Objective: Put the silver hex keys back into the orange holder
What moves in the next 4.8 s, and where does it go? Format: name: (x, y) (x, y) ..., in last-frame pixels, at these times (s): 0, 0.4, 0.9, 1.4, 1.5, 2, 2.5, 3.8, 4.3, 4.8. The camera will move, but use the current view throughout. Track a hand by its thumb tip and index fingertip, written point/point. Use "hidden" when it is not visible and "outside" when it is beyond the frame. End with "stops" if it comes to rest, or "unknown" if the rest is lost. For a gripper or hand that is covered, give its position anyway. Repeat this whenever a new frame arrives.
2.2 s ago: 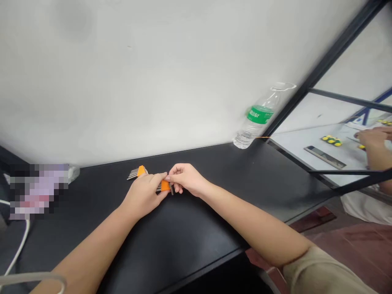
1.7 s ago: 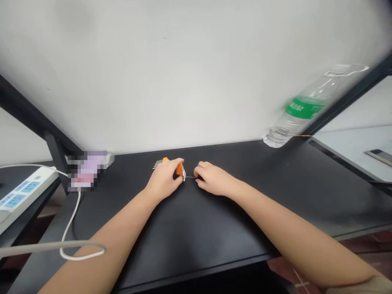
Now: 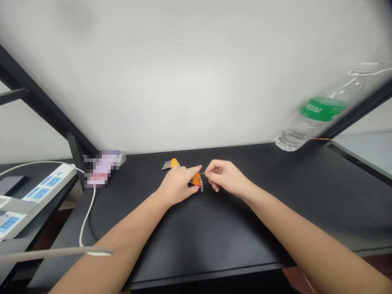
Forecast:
orange hex key holder: (197, 180) (195, 178) (195, 179) (194, 176) (195, 175) (210, 168) (209, 159) (205, 156) stops
orange hex key holder: (175, 163) (175, 163) (175, 163) (175, 163) (175, 163) (174, 164) (178, 169) (192, 174) (189, 176) (182, 171)
left hand: (196, 185)/(200, 167) (195, 183)/(198, 167) (196, 182)/(200, 168) (192, 182)/(199, 161) (194, 183)/(200, 161) (172, 169)/(176, 155) (180, 174)/(180, 161) (194, 182)/(197, 170) (191, 183)/(194, 169) (183, 178)/(186, 167)
right hand: (207, 176)/(209, 176) (208, 175)/(210, 175) (200, 168)/(202, 174) (196, 186)/(193, 170) (196, 184)/(192, 175) (213, 166)/(213, 163) (210, 176)/(203, 172) (197, 179)/(194, 172) (200, 179)/(196, 173) (205, 172)/(206, 172)

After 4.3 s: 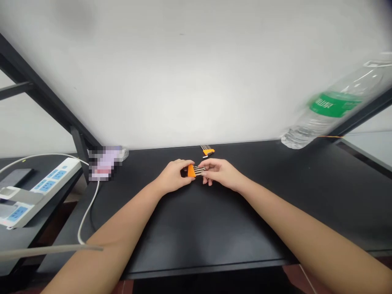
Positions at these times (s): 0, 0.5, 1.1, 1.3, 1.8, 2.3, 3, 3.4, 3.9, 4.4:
orange hex key holder: (191, 171) (183, 167) (184, 167) (183, 167) (183, 168) (185, 167) stops
large silver hex key: (200, 174) (200, 173) (208, 191) stops
silver hex key: (200, 171) (199, 170) (200, 176) (200, 176) (200, 176) (200, 176) (211, 185) (210, 188) stops
small silver hex key: hidden hidden (202, 168) (203, 168) (208, 173) (213, 168) (212, 173) (212, 173) (214, 173) (214, 182)
left hand: (193, 179)/(196, 165) (185, 174)/(188, 162) (186, 174)/(188, 162) stops
right hand: (201, 174)/(198, 169) (207, 168)/(208, 168) (211, 170)/(207, 168) (214, 172)/(212, 172) (219, 174)/(216, 174) (222, 176)/(219, 174) (220, 179)/(216, 181) (217, 173)/(211, 173) (227, 176)/(226, 178) (220, 186)/(221, 185)

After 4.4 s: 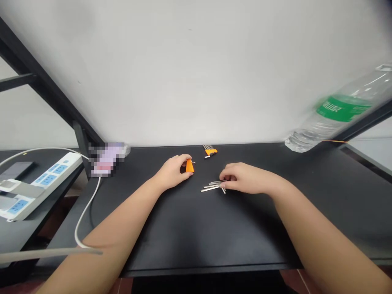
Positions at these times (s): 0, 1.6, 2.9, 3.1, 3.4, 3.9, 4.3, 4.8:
orange hex key holder: (189, 167) (193, 167) (198, 173) (196, 174) (195, 173) (195, 174) (196, 173) (189, 167)
large silver hex key: (212, 189) (212, 189) (212, 189) (212, 189) (212, 189) (212, 189) (208, 193) (203, 177)
silver hex key: (212, 186) (212, 186) (212, 186) (212, 186) (212, 186) (212, 186) (210, 189) (206, 174)
bunch of thin silver hex keys: hidden (198, 163) (205, 167) (206, 170) (217, 176) (218, 177) (214, 185) (209, 172)
left hand: (191, 173)/(193, 160) (194, 175)/(195, 160) (198, 181)/(199, 170) (197, 181)/(198, 172) (198, 182)/(197, 171) (198, 182)/(197, 171) (198, 181)/(198, 171) (191, 173)/(192, 160)
right hand: (223, 186)/(224, 186) (209, 196)/(205, 194) (209, 168)/(214, 173) (212, 170)/(217, 174) (224, 177)/(230, 181) (228, 179)/(225, 177) (218, 194)/(219, 189) (215, 177)/(212, 173)

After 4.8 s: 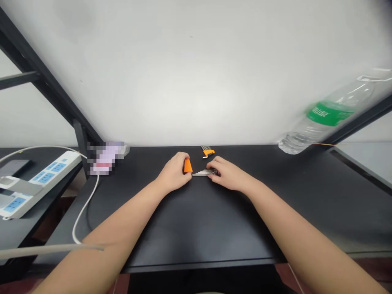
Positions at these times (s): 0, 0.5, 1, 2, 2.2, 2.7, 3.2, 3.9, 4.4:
orange hex key holder: (187, 166) (187, 164) (188, 162) (189, 165) (190, 164) (191, 165) (194, 166) (195, 169) (190, 166)
large silver hex key: (201, 175) (203, 181) (201, 165) (194, 172) (194, 171) (197, 172) (200, 174) (200, 177) (195, 173)
silver hex key: (203, 173) (203, 173) (203, 173) (202, 174) (203, 175) (202, 166) (201, 169) (200, 173) (195, 170)
left hand: (189, 172)/(190, 160) (189, 170)/(188, 159) (191, 169)/(189, 158) (191, 173)/(193, 158) (192, 173)/(195, 157) (194, 172)/(197, 162) (199, 175)/(198, 165) (198, 177)/(199, 169) (192, 174)/(196, 162)
right hand: (213, 176)/(210, 172) (215, 182)/(215, 182) (211, 168)/(207, 169) (213, 176)/(211, 178) (214, 177)/(212, 179) (215, 166)/(210, 170) (211, 170)/(203, 173) (205, 176)/(202, 176) (214, 173)/(211, 175)

